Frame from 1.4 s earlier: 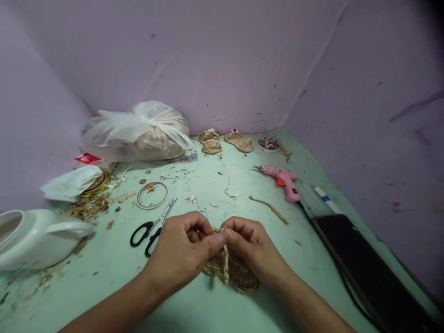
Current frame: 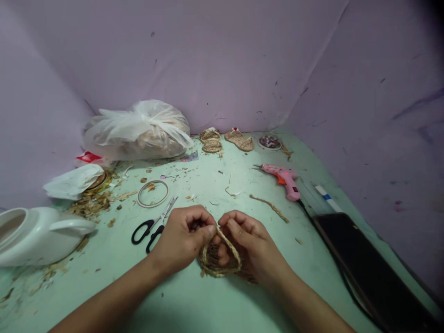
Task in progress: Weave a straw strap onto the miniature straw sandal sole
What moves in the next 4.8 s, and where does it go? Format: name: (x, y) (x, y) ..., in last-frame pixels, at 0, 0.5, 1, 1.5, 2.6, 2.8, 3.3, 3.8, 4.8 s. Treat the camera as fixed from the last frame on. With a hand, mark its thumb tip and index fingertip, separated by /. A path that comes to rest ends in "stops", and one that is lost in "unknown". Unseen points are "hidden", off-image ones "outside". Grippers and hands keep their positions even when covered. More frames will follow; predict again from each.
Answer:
woven straw sandal sole: (228, 262) (228, 262) (228, 262) (228, 262) (228, 262) (228, 262) (228, 262) (228, 262) (222, 252)
braided straw strap: (234, 253) (234, 266) (229, 272) (223, 272) (232, 259) (230, 264) (222, 243) (232, 234) (238, 245)
left hand: (217, 228)/(214, 235) (224, 236)/(215, 232) (203, 213)/(204, 219) (213, 222)/(208, 234) (211, 214)/(202, 227) (216, 220)/(208, 236) (219, 235)/(210, 249) (195, 233)/(190, 247) (211, 231)/(215, 232)
right hand: (223, 225)/(221, 225) (223, 235)/(223, 250) (219, 226)/(224, 244) (215, 232)/(215, 246) (231, 218)/(228, 209) (233, 223)/(226, 219) (228, 235)/(230, 244) (249, 222)/(251, 227) (223, 236)/(227, 237)

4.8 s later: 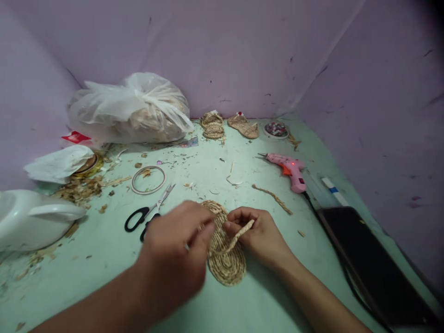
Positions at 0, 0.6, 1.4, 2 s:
braided straw strap: (238, 236) (219, 222) stops
left hand: (210, 222)/(215, 224) (216, 230)/(209, 242) (214, 231)/(203, 248) (211, 229)/(201, 246)

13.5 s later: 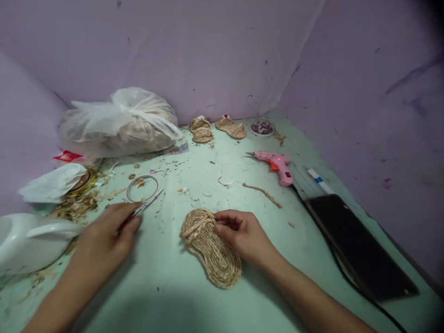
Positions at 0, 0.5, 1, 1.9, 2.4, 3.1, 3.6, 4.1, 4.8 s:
woven straw sandal sole: (211, 248) (206, 247) (205, 251) (203, 256) (205, 258) (200, 261) (199, 257) (210, 262) (206, 257)
braided straw strap: (198, 228) (201, 224) (196, 229) (198, 226) (201, 230) (199, 234) (201, 231) (217, 231) (213, 234)
left hand: (146, 223)/(150, 210) (190, 235)/(189, 218) (200, 239)/(190, 216) (196, 235)/(188, 213) (199, 238)/(192, 217) (189, 242)/(189, 232) (192, 241)/(189, 227) (195, 247)/(193, 230) (196, 245)/(190, 247)
right hand: (213, 228)/(212, 221) (214, 225)/(214, 225) (212, 226)/(217, 228) (223, 227)/(221, 224) (223, 217)/(221, 208) (209, 221)/(212, 230) (215, 217)/(214, 223) (205, 236)/(215, 206) (198, 258)/(217, 204)

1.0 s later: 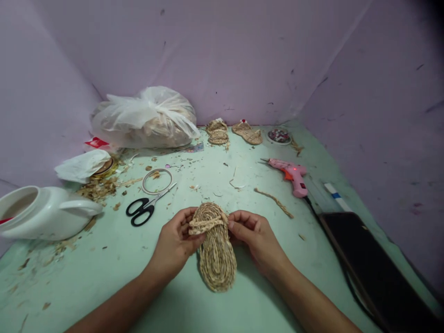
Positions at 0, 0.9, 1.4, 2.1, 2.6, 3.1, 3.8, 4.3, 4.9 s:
woven straw sandal sole: (214, 247) (212, 251) (212, 254) (207, 256) (207, 252) (219, 258) (215, 252) (221, 246) (215, 258)
braided straw strap: (207, 225) (210, 222) (210, 227) (209, 230) (211, 228) (228, 229) (224, 232) (227, 232) (211, 237)
left hand: (210, 234)/(201, 212) (206, 230)/(199, 209) (208, 234)/(202, 214) (198, 237)/(199, 227) (201, 236)/(200, 222) (206, 241)/(205, 225) (207, 239)/(200, 241) (210, 239)/(202, 240) (196, 240)/(195, 218)
right hand: (224, 223)/(228, 227) (234, 226)/(232, 224) (234, 217)/(232, 209) (220, 219)/(222, 229) (227, 216)/(224, 222) (216, 232)/(227, 206) (207, 252)/(229, 204) (212, 245)/(233, 205) (216, 246)/(228, 205)

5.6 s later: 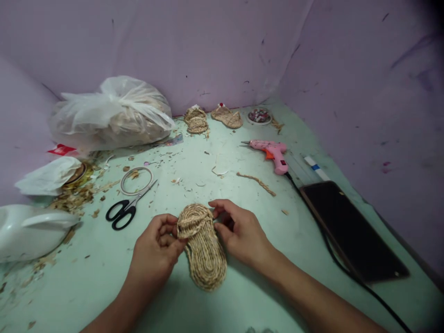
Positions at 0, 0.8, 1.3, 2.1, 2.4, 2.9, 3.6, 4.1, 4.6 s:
woven straw sandal sole: (202, 247) (192, 259) (186, 260) (189, 269) (187, 264) (190, 260) (179, 258) (180, 262) hidden
braided straw strap: (194, 227) (186, 230) (184, 226) (190, 240) (188, 234) (189, 229) (183, 221) (189, 227) (186, 225)
left hand: (190, 236)/(175, 223) (194, 235)/(188, 213) (195, 233)/(189, 211) (198, 247)/(189, 215) (198, 239)/(191, 212) (197, 235)/(188, 212) (191, 228)/(194, 220) (191, 233)/(191, 212) unknown
right hand: (219, 226)/(208, 207) (206, 230)/(210, 206) (205, 230)/(211, 214) (210, 246)/(214, 219) (208, 236)/(210, 212) (206, 227)/(209, 216) (202, 234)/(207, 210) (209, 233)/(203, 217) (210, 233)/(207, 209)

